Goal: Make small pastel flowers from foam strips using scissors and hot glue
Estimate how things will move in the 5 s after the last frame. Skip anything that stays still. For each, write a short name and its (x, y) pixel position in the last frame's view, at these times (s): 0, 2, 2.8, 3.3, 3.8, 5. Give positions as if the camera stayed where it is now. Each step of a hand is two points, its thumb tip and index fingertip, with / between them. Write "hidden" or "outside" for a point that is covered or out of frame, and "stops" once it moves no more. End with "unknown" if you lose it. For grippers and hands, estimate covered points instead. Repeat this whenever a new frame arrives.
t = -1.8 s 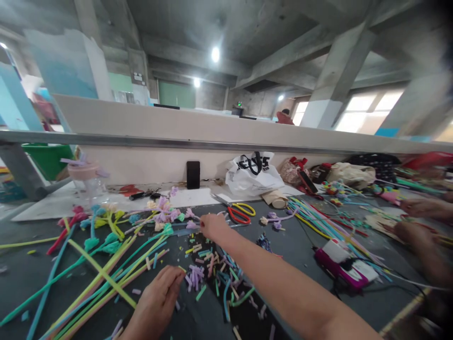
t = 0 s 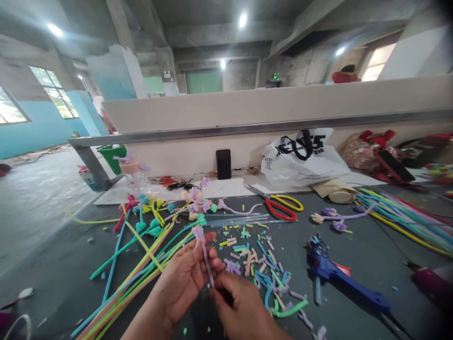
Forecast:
lilac flower with long stem: (200, 236) (224, 258) (231, 267) stops
blue hot glue gun: (336, 276) (342, 302) (293, 321) (291, 321) (290, 324) (287, 323)
left hand: (204, 244)/(212, 237) (227, 266)/(227, 278) (233, 274)/(234, 288) stops
right hand: (216, 292)/(215, 301) (316, 301)/(308, 291) (269, 334)/(278, 333) (266, 332)/(265, 320) (267, 331)/(269, 325) (272, 337)/(275, 332)

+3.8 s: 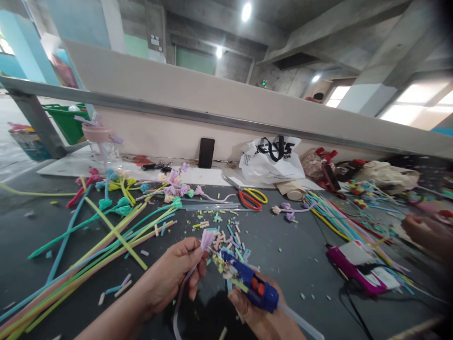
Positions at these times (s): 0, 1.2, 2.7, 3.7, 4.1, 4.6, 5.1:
lilac flower with long stem: (207, 242) (205, 243) (195, 230) (206, 246) (206, 250) stops
blue hot glue gun: (250, 282) (248, 281) (290, 248) stops
left hand: (206, 248)/(204, 262) (208, 248)/(205, 260) (193, 236)/(193, 244) (204, 253)/(198, 263) (198, 261)/(197, 272) stops
right hand: (229, 290)/(230, 287) (232, 295)/(234, 292) (212, 243)/(207, 248) (226, 253)/(220, 259) (228, 254)/(219, 261) (225, 255)/(217, 262) (223, 258)/(216, 263)

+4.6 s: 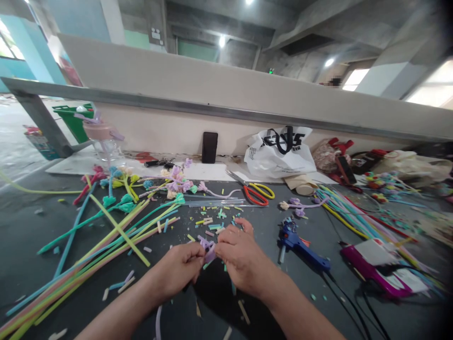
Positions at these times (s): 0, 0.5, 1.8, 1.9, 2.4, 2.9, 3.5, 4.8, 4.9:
lilac flower with long stem: (208, 249) (209, 252) (196, 230) (197, 231) (198, 234) (201, 238) (205, 249) (206, 243) (206, 244)
left hand: (198, 263)/(199, 271) (200, 262)/(197, 272) (189, 230)/(190, 244) (189, 230)/(192, 245) (193, 234)/(192, 246) (199, 243)/(195, 250) (200, 254)/(199, 264) (198, 247)/(200, 257) (200, 248)/(203, 257)
right hand: (228, 254)/(221, 261) (227, 256)/(219, 262) (208, 249)/(201, 246) (207, 250)/(202, 252) (208, 253)/(208, 257) (227, 232)/(223, 238) (225, 249)/(214, 253) (219, 237)/(216, 224) (214, 244)/(211, 228)

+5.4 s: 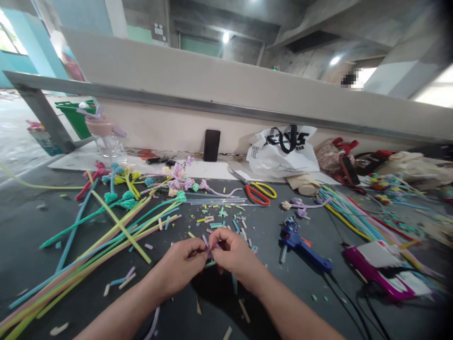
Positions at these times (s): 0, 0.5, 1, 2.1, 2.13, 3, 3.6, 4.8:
left hand: (205, 254)/(204, 266) (209, 257)/(210, 255) (207, 256)/(210, 258) (206, 242)/(201, 243) (207, 243)/(202, 243) (209, 246)/(208, 260) (216, 248)/(206, 265) (215, 261)/(216, 270)
right hand: (216, 255)/(214, 248) (219, 256)/(216, 247) (218, 252)/(219, 244) (213, 250)/(212, 229) (213, 250)/(212, 229) (214, 250)/(211, 241) (214, 248)/(212, 248) (232, 249)/(216, 233)

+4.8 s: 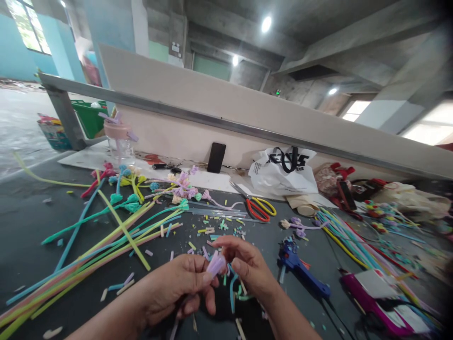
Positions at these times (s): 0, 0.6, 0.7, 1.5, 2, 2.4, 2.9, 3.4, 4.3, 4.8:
lilac flower with long stem: (215, 264) (204, 242) (202, 239) (202, 241) (206, 250) (210, 261) (209, 254) (214, 263) (223, 260) (218, 260)
left hand: (217, 274)/(217, 284) (203, 245)/(207, 256) (200, 244)/(207, 253) (199, 243)/(207, 251) (212, 262)/(212, 254) (210, 277)/(211, 270) (214, 265)/(211, 264) (216, 271)/(209, 269) (209, 267)/(211, 291) (211, 255)/(218, 279)
right hand: (234, 264)/(218, 246) (237, 233)/(235, 233) (241, 231)/(239, 235) (208, 257)/(201, 250) (225, 240)/(225, 238) (216, 254)/(218, 258) (222, 244)/(216, 240) (214, 261)/(217, 256) (223, 268)/(226, 252) (222, 264)/(213, 254)

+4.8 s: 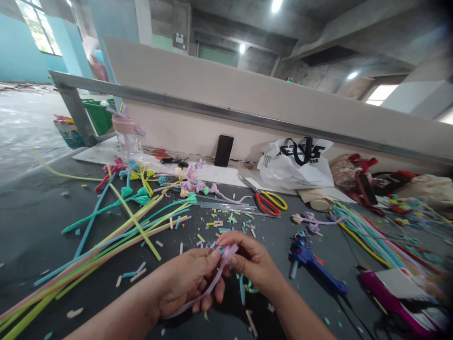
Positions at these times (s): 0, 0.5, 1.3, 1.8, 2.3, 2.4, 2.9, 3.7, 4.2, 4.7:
lilac flower with long stem: (228, 253) (226, 258) (231, 255) (230, 268) (223, 259) (223, 264) (226, 277) (226, 280) (227, 267) (225, 258)
left hand: (221, 248)/(228, 271) (233, 258)/(229, 277) (224, 255)/(231, 275) (225, 260)/(232, 277) (221, 259)/(222, 272) (222, 259)/(223, 272) (226, 272)/(227, 285) (232, 277)/(233, 293) (226, 274)/(229, 280) (223, 273)/(225, 280)
right hand: (232, 257)/(223, 247) (230, 247)/(217, 247) (239, 253)/(222, 243) (232, 258)/(227, 258) (229, 256)/(221, 253) (227, 257)/(223, 254) (230, 271)/(228, 271) (227, 272)/(225, 271) (234, 248)/(219, 250) (244, 248)/(236, 249)

